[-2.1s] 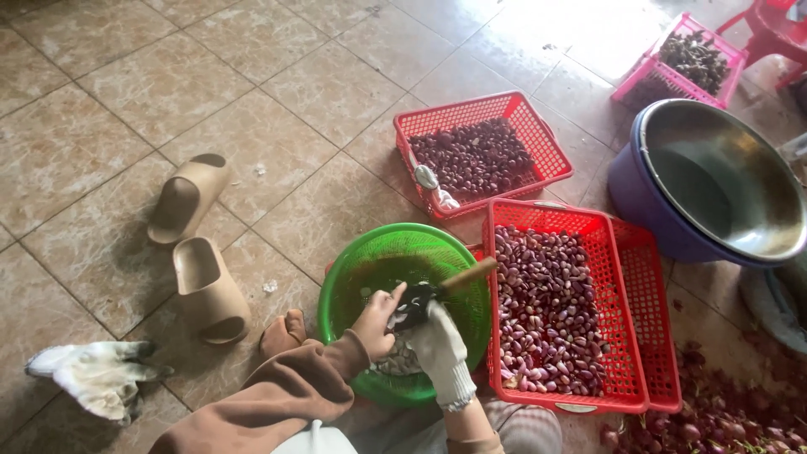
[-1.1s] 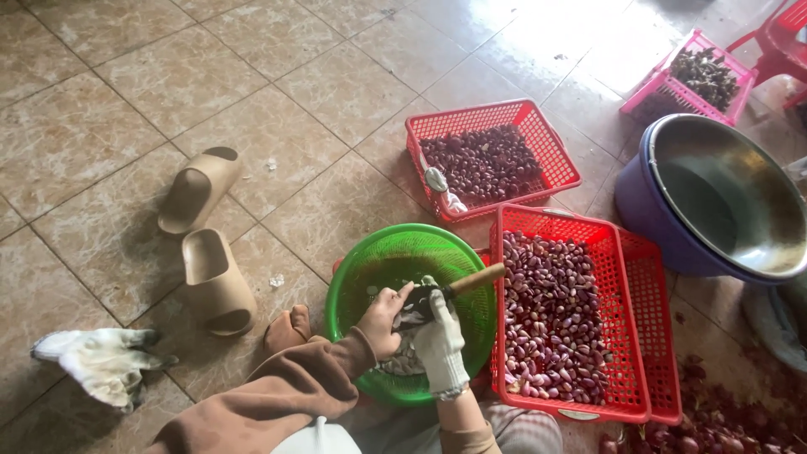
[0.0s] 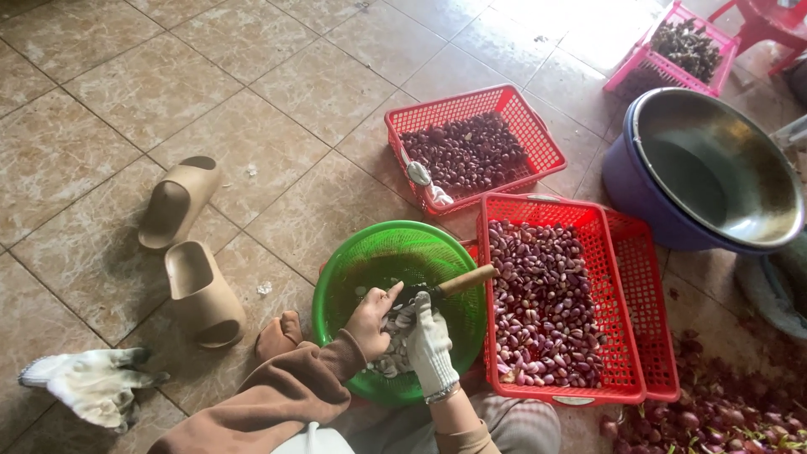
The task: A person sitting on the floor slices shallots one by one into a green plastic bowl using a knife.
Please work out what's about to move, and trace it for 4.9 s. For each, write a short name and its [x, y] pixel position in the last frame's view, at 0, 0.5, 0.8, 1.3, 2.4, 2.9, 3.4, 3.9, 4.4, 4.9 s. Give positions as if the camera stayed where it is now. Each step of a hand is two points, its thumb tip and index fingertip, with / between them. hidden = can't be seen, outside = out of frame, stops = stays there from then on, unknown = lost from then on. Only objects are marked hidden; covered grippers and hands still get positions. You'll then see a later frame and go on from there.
knife with wooden handle: [435, 291] [408, 257] [410, 260] [447, 304] [435, 287] [406, 255] [412, 259] [430, 288] stops
left hand: [380, 333]/[401, 284] [374, 311]/[371, 261] [373, 315]/[375, 263] [395, 340]/[415, 293] [378, 330]/[402, 282] [369, 314]/[372, 263] [374, 316]/[381, 266] [385, 331]/[397, 282] stops
right hand: [415, 326]/[422, 295] [436, 318]/[430, 319] [427, 314]/[431, 322] [434, 308]/[436, 291] [422, 314]/[422, 302] [422, 306]/[426, 286] [410, 315]/[411, 314] [421, 313]/[432, 300] [419, 297]/[406, 313] [424, 299]/[414, 313]

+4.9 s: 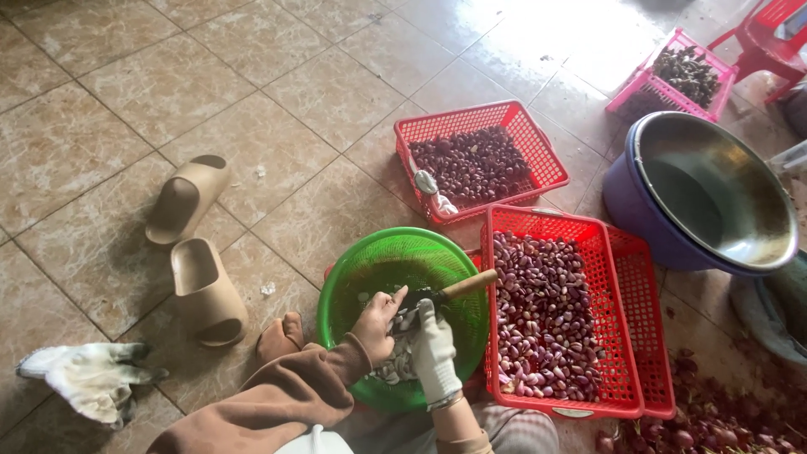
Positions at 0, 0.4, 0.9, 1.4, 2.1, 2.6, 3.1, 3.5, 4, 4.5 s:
knife with wooden handle: [439, 296] [439, 300] [424, 276] [429, 283] [432, 282] [442, 292] [443, 297] [440, 294] [440, 291] [407, 256]
left hand: [384, 335]/[405, 289] [383, 333]/[408, 293] [374, 321]/[390, 275] [376, 327]/[393, 280] [382, 332]/[398, 283] [384, 334]/[409, 288] [384, 336]/[408, 288] [382, 335]/[406, 288] [386, 337]/[407, 284] [369, 311]/[373, 260]
right hand: [429, 305]/[418, 319] [432, 309]/[419, 320] [422, 340]/[438, 348] [447, 338]/[450, 348] [430, 321]/[432, 296] [418, 325]/[429, 299] [430, 318]/[428, 307] [429, 306]/[422, 312] [425, 291]/[433, 304] [417, 311]/[431, 285]

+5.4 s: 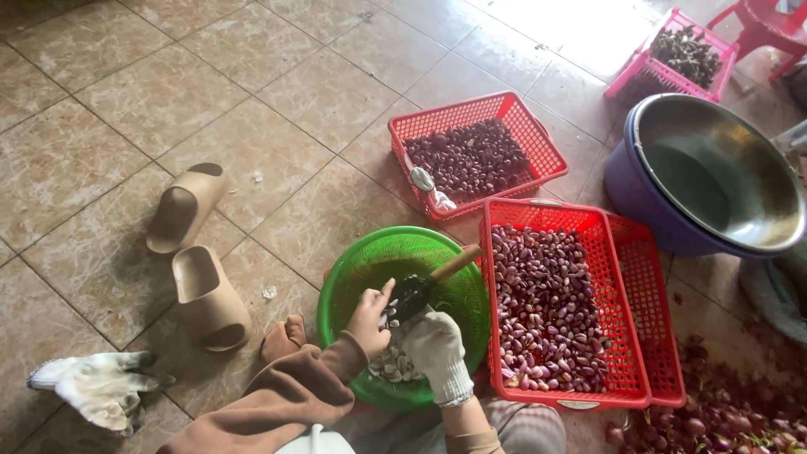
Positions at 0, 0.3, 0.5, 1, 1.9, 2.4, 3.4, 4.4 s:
right hand: [422, 303]/[410, 294] [420, 299]/[406, 315] [422, 298]/[412, 309] [415, 294]/[411, 311] [422, 304]/[422, 298] [412, 302]/[418, 295] [410, 310]/[421, 294] [428, 298]/[420, 302]

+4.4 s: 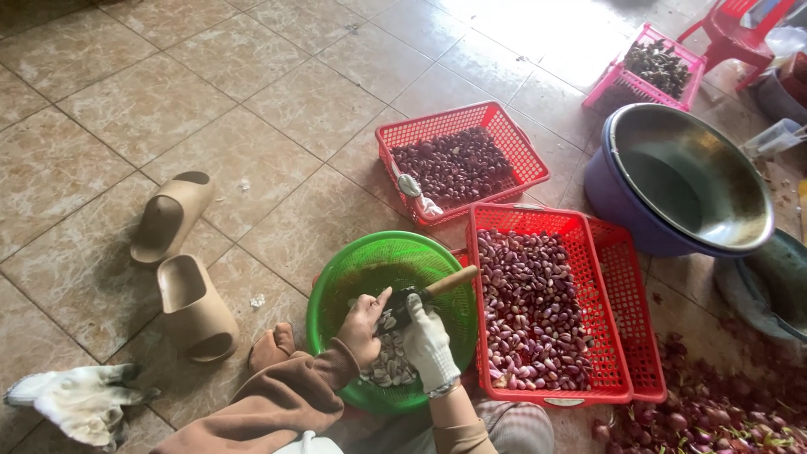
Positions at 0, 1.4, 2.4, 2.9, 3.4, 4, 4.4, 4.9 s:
knife with wooden handle: [421, 295] [399, 268] [430, 295] [423, 295] [426, 297] [425, 296] [410, 274] [424, 295]
left hand: [367, 335]/[389, 289] [362, 327]/[365, 275] [374, 342]/[396, 293] [372, 341]/[392, 293] [373, 340]/[393, 292] [371, 340]/[390, 290] [368, 329]/[373, 277] [376, 341]/[387, 289]
right hand: [417, 302]/[409, 307] [430, 340]/[431, 338] [407, 327]/[417, 301] [422, 304]/[412, 302] [417, 305]/[409, 306] [412, 307]/[409, 323] [429, 343]/[431, 346] [417, 322]/[418, 314]

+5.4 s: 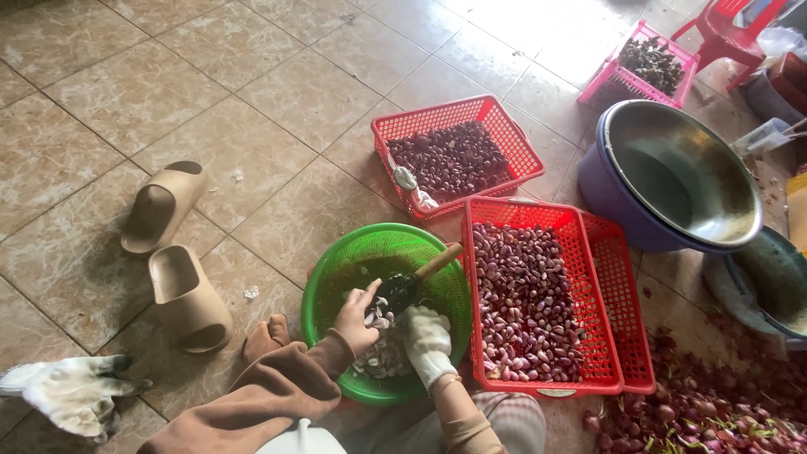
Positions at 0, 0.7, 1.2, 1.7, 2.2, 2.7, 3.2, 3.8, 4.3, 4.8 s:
knife with wooden handle: [414, 279] [426, 287] [426, 284] [423, 284] [396, 256] [395, 254] [426, 291] [424, 287] [420, 290] [400, 259]
left hand: [377, 327]/[380, 279] [376, 326]/[391, 282] [372, 329]/[391, 279] [367, 326]/[386, 278] [364, 312]/[362, 261] [364, 311]/[363, 261] [381, 332]/[393, 284] [373, 326]/[390, 282] [367, 330]/[390, 284] [356, 313]/[366, 264]
right hand: [400, 299]/[394, 293] [419, 301]/[411, 303] [405, 302]/[411, 297] [406, 302]/[402, 317] [371, 307]/[378, 287] [430, 325]/[436, 330] [412, 301]/[410, 295] [418, 298]/[409, 303] [413, 319]/[411, 295] [388, 328]/[391, 312]

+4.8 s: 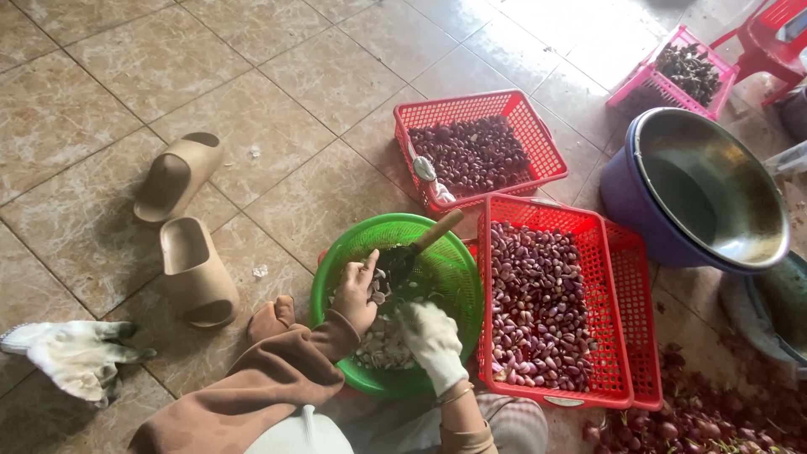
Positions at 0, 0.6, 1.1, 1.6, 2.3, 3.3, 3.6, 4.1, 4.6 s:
knife with wooden handle: [412, 250] [440, 291] [436, 284] [433, 284] [434, 289] [424, 269] [421, 268] [422, 271] [427, 278]
left hand: [365, 301]/[378, 252] [390, 325]/[407, 283] [380, 319]/[403, 276] [381, 317]/[401, 275] [373, 322]/[403, 280] [370, 313]/[389, 265] [371, 310]/[388, 264] [367, 311]/[388, 268] [387, 319]/[394, 275]
right hand: [397, 318]/[401, 303] [421, 313]/[429, 299] [426, 295]/[416, 301] [416, 296]/[422, 312] [417, 308]/[417, 310] [427, 315]/[428, 324] [428, 317]/[429, 321] [414, 322]/[415, 325] [413, 326]/[411, 323]

